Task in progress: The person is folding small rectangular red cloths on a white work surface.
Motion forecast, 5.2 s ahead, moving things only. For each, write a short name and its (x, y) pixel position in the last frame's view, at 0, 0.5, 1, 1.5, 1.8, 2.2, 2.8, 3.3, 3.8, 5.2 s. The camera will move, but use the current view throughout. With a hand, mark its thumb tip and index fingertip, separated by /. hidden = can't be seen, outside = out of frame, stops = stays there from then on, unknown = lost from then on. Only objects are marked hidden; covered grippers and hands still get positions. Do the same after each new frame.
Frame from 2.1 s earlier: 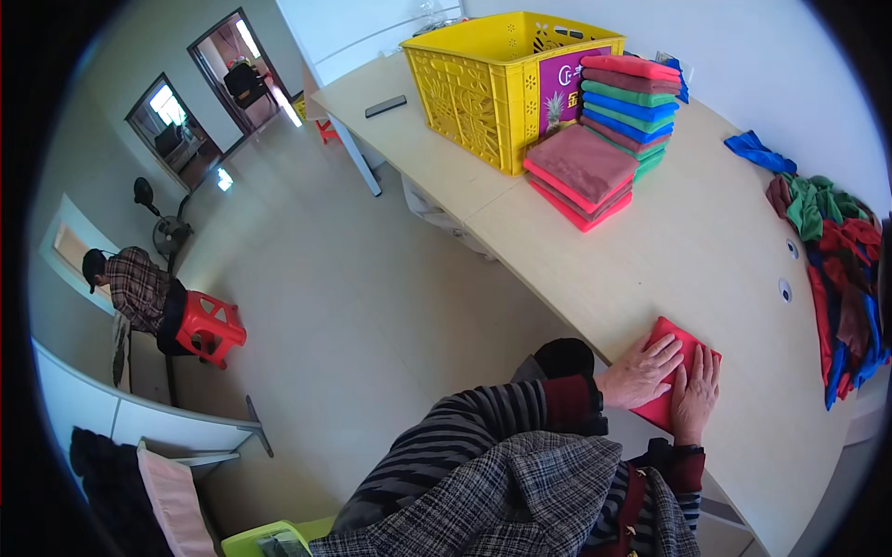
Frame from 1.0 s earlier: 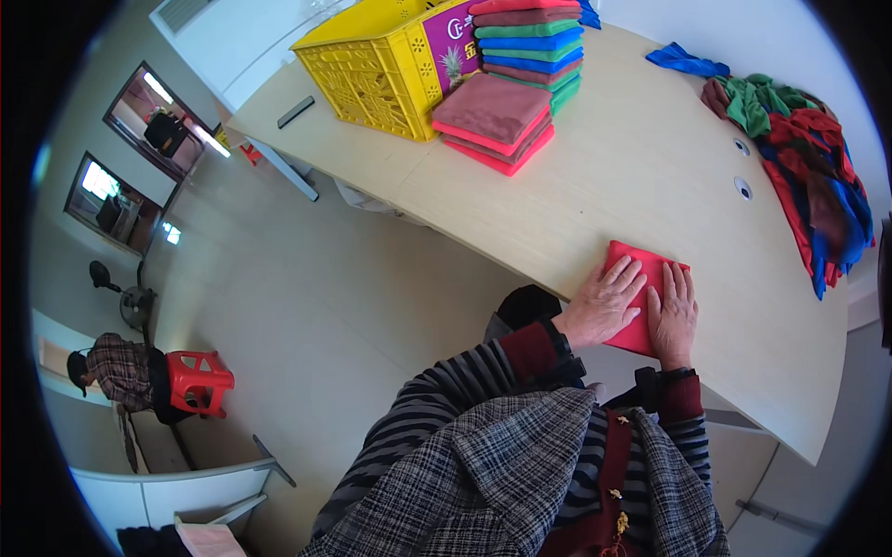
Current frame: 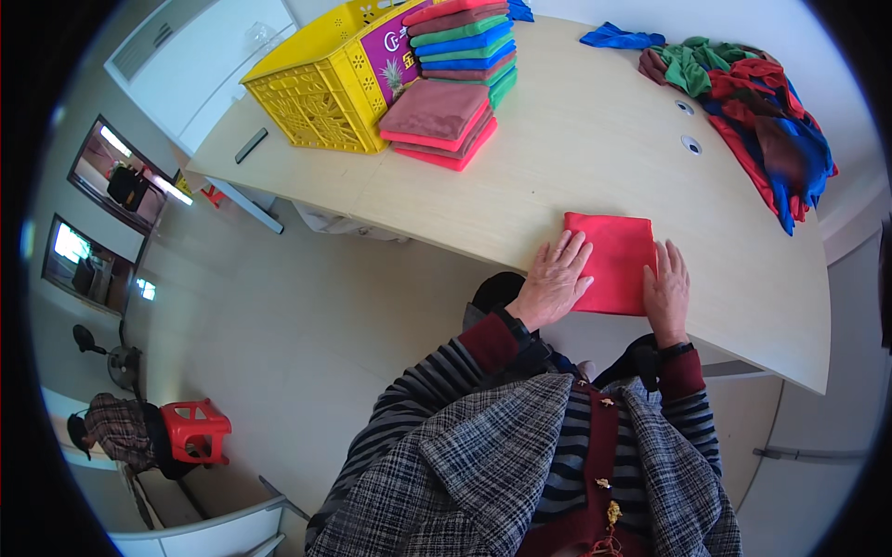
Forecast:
folded red cloth: (608, 263) (606, 261) (605, 266) (542, 290) (512, 253) (429, 67) (417, 102) (439, 98) stops
left hand: (589, 279)/(587, 244) (585, 283)/(584, 245) (581, 279)/(576, 250) (517, 281)/(530, 275) (474, 239)/(485, 231) (399, 58)/(414, 59) (383, 107)/(394, 120) (571, 260)/(567, 264) (577, 267)/(578, 265) (577, 275)/(576, 261)
right hand: (648, 266)/(661, 240) (604, 255)/(613, 227) (623, 255)/(640, 233) (557, 283)/(570, 247) (625, 278)/(635, 253) (633, 280)/(643, 259) (622, 277)/(633, 257) (804, 329)/(801, 324) (796, 246)/(798, 241) (781, 229)/(784, 227)

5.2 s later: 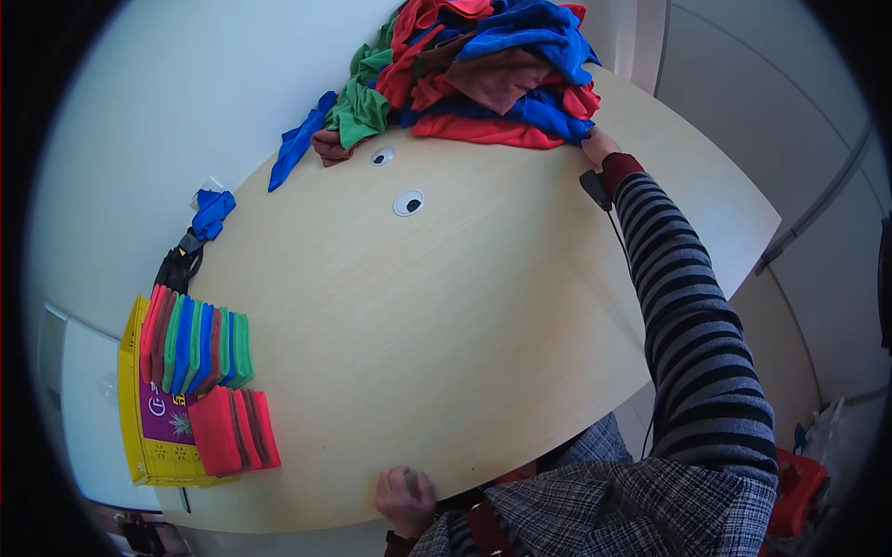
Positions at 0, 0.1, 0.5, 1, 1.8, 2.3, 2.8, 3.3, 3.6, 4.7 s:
red cloth: (485, 132) (485, 132) (458, 164) (468, 285) (482, 277) (482, 277) (482, 277) (520, 204) (632, 220) (385, 463)
blue cloth: (544, 117) (543, 117) (518, 154) (523, 251) (533, 239) (533, 239) (533, 239) (524, 173) (561, 194) (576, 274)
brown cloth: (499, 79) (499, 79) (499, 79) (499, 79) (525, 117) (648, 154) (633, 236) stops
blue cloth: (537, 38) (537, 38) (537, 38) (537, 38) (537, 38) (662, 221) (696, 221) stops
right hand: (584, 140)/(586, 132) (585, 140)/(584, 136) (546, 223)/(540, 221) (595, 286)/(593, 287) (540, 162)/(529, 144) (684, 104)/(689, 104) (581, 299)/(578, 288) (598, 179)/(595, 181) (625, 73)/(607, 89) (490, 439)/(486, 437)

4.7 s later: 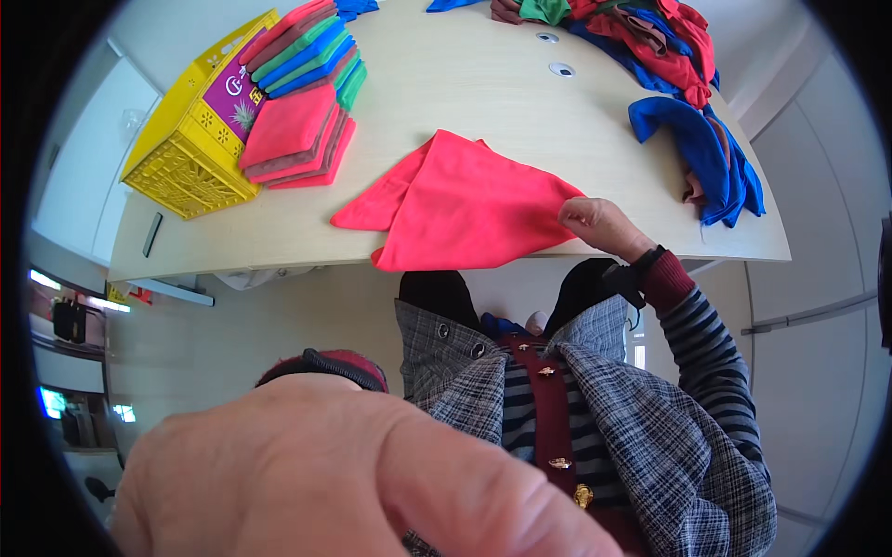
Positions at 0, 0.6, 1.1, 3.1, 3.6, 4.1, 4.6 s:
left hand: (288, 438)/(303, 432) (191, 513)/(199, 522) (381, 261)/(378, 261) unknown

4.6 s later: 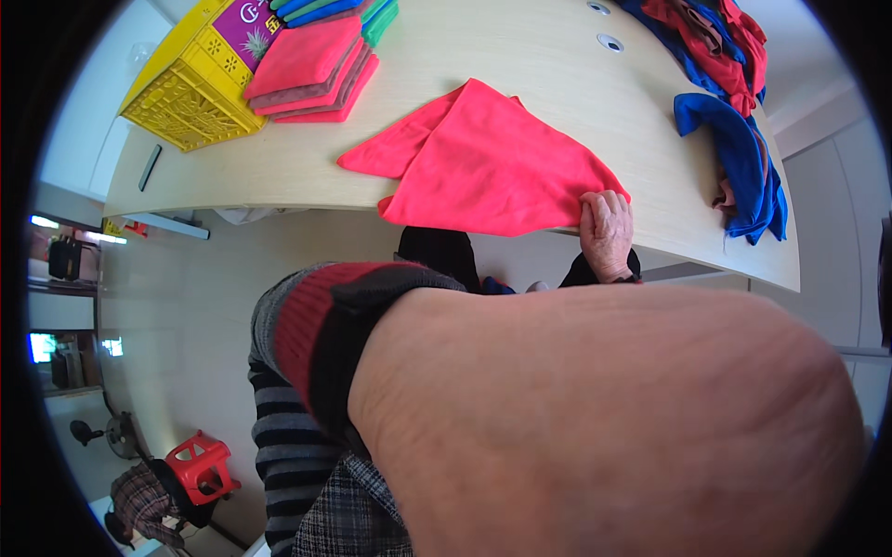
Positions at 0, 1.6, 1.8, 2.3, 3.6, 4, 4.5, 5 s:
red cloth: (486, 162) (485, 162) (479, 163) (493, 143) (525, 92) (517, 143) (516, 168) (550, 155)
right hand: (585, 206)/(584, 198) (587, 204)/(585, 200) (587, 203)/(586, 199) (473, 195)/(473, 179) (797, 138)/(787, 123) (761, 118)/(750, 111) (659, 101)/(646, 105) (544, 128)/(535, 135)

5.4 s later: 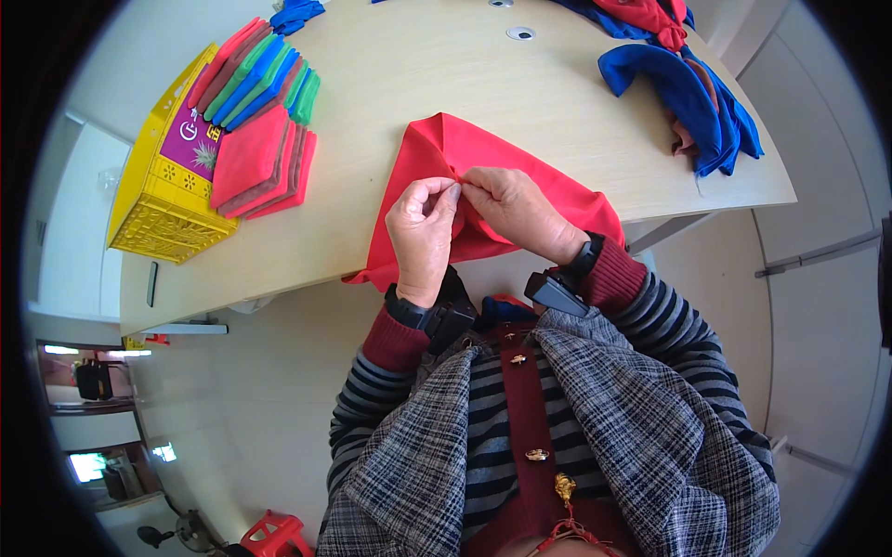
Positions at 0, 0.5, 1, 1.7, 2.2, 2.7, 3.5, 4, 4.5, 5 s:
red cloth: (477, 195) (467, 193) (472, 203) (509, 96) (430, 151) (467, 144) (473, 153) (486, 165) (483, 168) (482, 176)
left hand: (455, 185)/(452, 189) (414, 123)/(407, 124) (402, 121)/(399, 121) (257, 16)/(261, 26) (241, 70)/(244, 70) (280, 104)/(282, 94) (477, 1)/outside (391, 227)/(389, 228) (406, 218)/(402, 228) (413, 254)/(413, 262)
right hand: (462, 190)/(464, 183) (476, 213)/(478, 208) (511, 235)/(509, 224) (692, 94)/(684, 78) (655, 87)/(645, 79) (649, 68)/(636, 54) (564, 187)/(558, 188) (579, 196)/(575, 195) (583, 197)/(581, 190) (586, 198)/(582, 188)

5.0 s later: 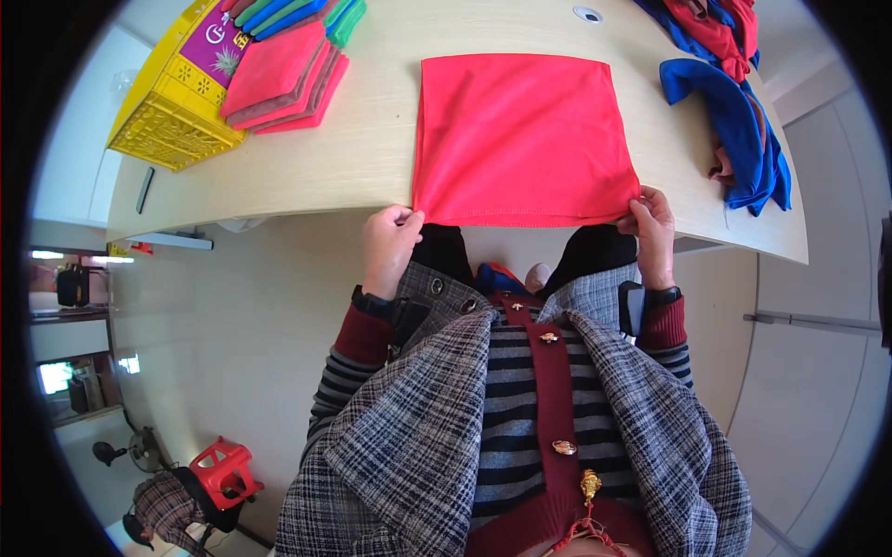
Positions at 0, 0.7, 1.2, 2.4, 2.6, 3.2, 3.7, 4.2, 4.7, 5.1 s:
red cloth: (523, 139) (528, 141) (538, 122) (553, 34) (527, 112) (531, 132) (519, 133) stops
left hand: (419, 211)/(417, 221) (412, 211)/(412, 218) (381, 155)/(379, 159) (365, 47)/(367, 41) (398, 155)/(397, 149) (402, 186)/(398, 176) (410, 207)/(409, 199) (405, 82)/(407, 74) (399, 62)/(402, 59) (393, 65)/(392, 64)
right hand: (634, 197)/(631, 185) (638, 206)/(630, 189) (654, 178)/(646, 163) (683, 111)/(680, 97) (623, 187)/(618, 177) (630, 210)/(625, 200) (497, 218)/(490, 182) (443, 237)/(424, 190) (451, 239)/(429, 191) (451, 231)/(436, 194)

